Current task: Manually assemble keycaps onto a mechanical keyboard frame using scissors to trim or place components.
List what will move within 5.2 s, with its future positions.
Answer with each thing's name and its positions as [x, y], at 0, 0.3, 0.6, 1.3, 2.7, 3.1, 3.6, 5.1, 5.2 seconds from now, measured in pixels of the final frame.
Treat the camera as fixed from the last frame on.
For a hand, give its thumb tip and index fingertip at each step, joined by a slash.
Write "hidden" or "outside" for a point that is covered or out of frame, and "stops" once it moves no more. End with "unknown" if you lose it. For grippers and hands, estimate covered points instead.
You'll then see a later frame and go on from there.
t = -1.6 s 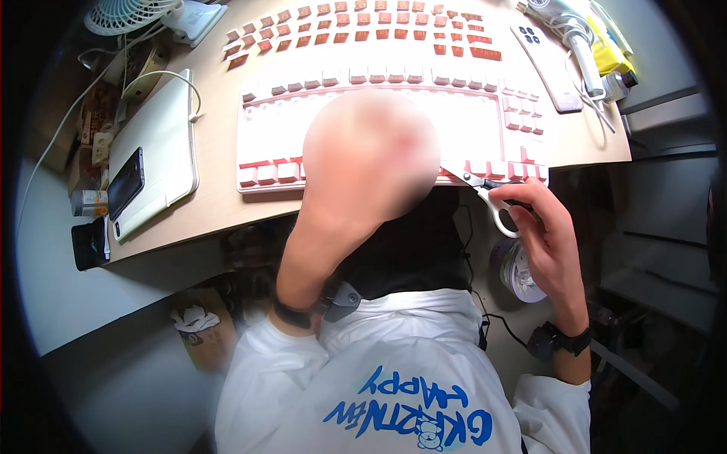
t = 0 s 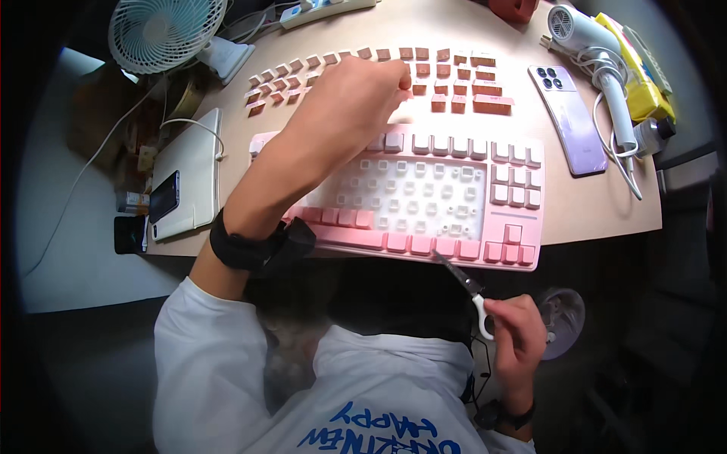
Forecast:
black and white handled scissors: [474, 291] [474, 299] [469, 302] [464, 307] [456, 312] [458, 317] [409, 321] [436, 289] [461, 264]
pink keycap: [404, 87] [409, 103] [411, 101] [419, 99] stops
left hand: [404, 93]/[397, 83] [403, 106]/[401, 96] [403, 103]/[405, 91] [407, 100]/[409, 87] [409, 115]/[413, 103] [396, 118]/[399, 104] [435, 349]/[446, 298] [413, 340]/[422, 316] [380, 315]/[389, 297]
right hand: [494, 317]/[488, 303] [494, 325]/[490, 307] [490, 326]/[485, 308] [487, 332]/[480, 314] [483, 338]/[474, 320] [480, 342]/[475, 324] [427, 342]/[440, 321] [464, 328]/[469, 318] [490, 310]/[497, 304]

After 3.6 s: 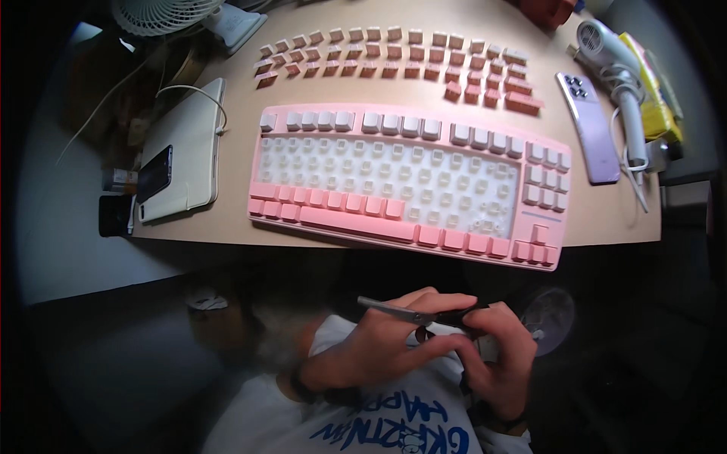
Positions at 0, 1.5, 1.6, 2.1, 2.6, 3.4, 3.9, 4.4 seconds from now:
black and white handled scissors: [429, 319] [464, 287] [492, 263] [509, 223] [546, 242] [500, 264] [483, 253] [472, 257]
left hand: [455, 347]/[469, 297] [439, 340]/[449, 315] [407, 314]/[419, 296] [348, 219]/[358, 192] [330, 230]/[317, 215] [228, 255]/[247, 263] [396, 238]/[406, 199] [400, 238]/[406, 209]
right hand: [445, 340]/[463, 319] [489, 327]/[498, 318] [516, 311]/[527, 305] [552, 252]/[561, 241] [565, 275]/[581, 268] [530, 299]/[547, 278] [529, 280]/[538, 260] [514, 289]/[527, 270]

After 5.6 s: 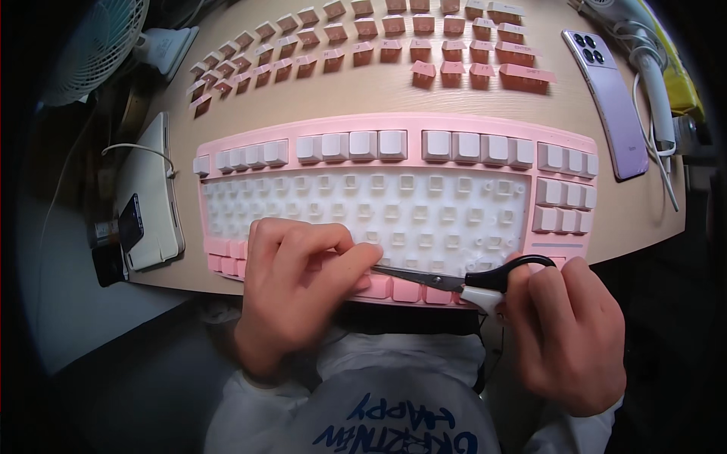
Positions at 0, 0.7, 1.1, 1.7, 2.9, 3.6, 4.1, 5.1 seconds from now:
black and white handled scissors: [458, 284] [454, 306] [445, 312] [437, 316] [475, 287] [469, 280] [460, 280] [503, 300]
left hand: [363, 276]/[368, 247] [371, 283]/[372, 251] [375, 282]/[372, 249] [374, 289]/[364, 248] [379, 282]/[384, 244] [378, 280]/[378, 244] [365, 259]/[368, 241] [370, 278]/[374, 248]
right hand: [523, 311]/[524, 283] [495, 335]/[512, 309] [476, 343]/[500, 326] [456, 355]/[486, 342] [505, 322]/[528, 304] [503, 310]/[517, 296] [501, 307]/[515, 300] [527, 342]/[549, 332]

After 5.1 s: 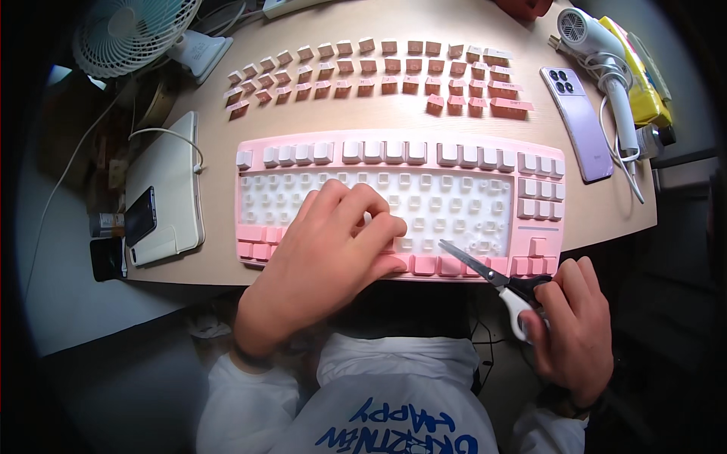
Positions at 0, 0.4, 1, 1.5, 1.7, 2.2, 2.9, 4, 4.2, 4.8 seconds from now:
black and white handled scissors: [500, 281] [510, 280] [464, 317] [432, 323] [459, 316] [491, 267] [483, 265] [476, 255] [478, 264] [469, 274]
left hand: [388, 266]/[396, 235] [382, 264]/[394, 219] [434, 338]/[401, 245] [462, 334]/[464, 308] [444, 333]/[446, 296] [384, 257]/[386, 220] [387, 270]/[391, 233] [383, 263]/[392, 227] stops
right hand: [523, 316]/[541, 304] [519, 320]/[536, 306] [487, 339]/[501, 311] [453, 347]/[464, 328] [483, 330]/[483, 317] [522, 289]/[507, 262] [517, 285]/[495, 258] [520, 282]/[489, 248] [518, 287]/[488, 254] [508, 305]/[485, 269]

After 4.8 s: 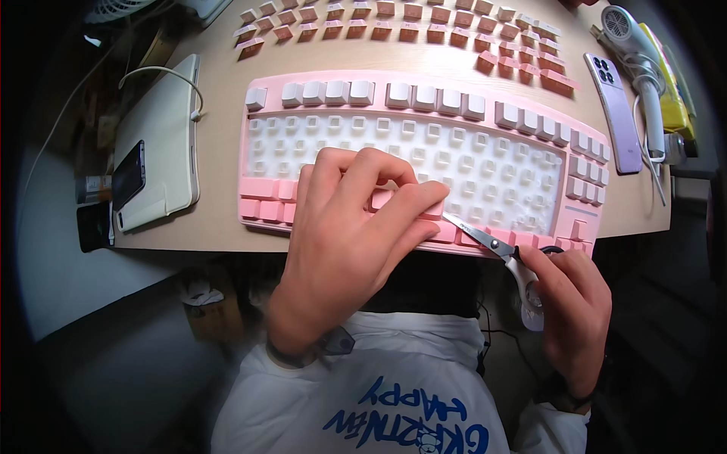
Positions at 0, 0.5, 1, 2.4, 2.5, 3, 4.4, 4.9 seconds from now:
black and white handled scissors: [507, 252] [503, 249] [502, 255] [520, 244] [518, 244] [507, 248] [490, 298] [486, 307]
pink keycap: [434, 209] [434, 209] [434, 209] [434, 209] [434, 209] [432, 206] [413, 193] [384, 214]
left hand: [418, 228]/[437, 191] [422, 226]/[434, 189] [419, 222]/[430, 189] [417, 225]/[433, 189] [418, 226]/[432, 187] [421, 224]/[429, 189] [381, 203]/[403, 166] [373, 219]/[370, 191]
right hand: [542, 289]/[528, 248] [533, 292]/[524, 250] [540, 295]/[524, 258] [564, 276]/[539, 241] [558, 274]/[538, 240] [540, 289]/[526, 249] [510, 316]/[503, 299] [506, 324]/[498, 306]

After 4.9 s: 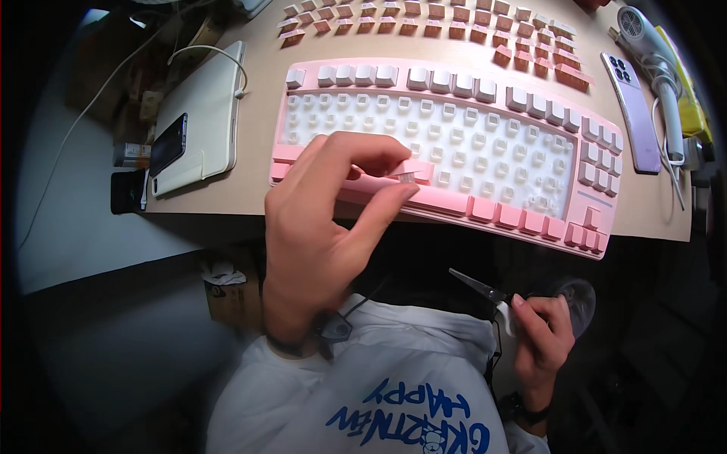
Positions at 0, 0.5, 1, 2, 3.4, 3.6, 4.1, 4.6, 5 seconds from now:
black and white handled scissors: [501, 300] [487, 326] [476, 308] [475, 313] [486, 324] [466, 333] [463, 335] [462, 330] [480, 323]
pink keycap: [404, 174] [406, 184] [425, 164] [471, 276] [504, 298] [494, 283] [426, 248] [474, 84] [468, 49]
left hand: [396, 187]/[394, 157] [396, 190]/[400, 161] [409, 173]/[416, 142] [440, 277]/[444, 269] [478, 304]/[495, 290] [474, 285]/[470, 278] [419, 259]/[427, 245] [470, 90]/[466, 70] [463, 52]/[457, 38]
right hand: [520, 321]/[513, 298] [506, 329]/[496, 317] [487, 316]/[476, 300] [486, 324]/[476, 305] [486, 341]/[476, 325] [485, 341]/[475, 325] [487, 338]/[479, 325] [485, 334]/[475, 323] [495, 327]/[491, 315]

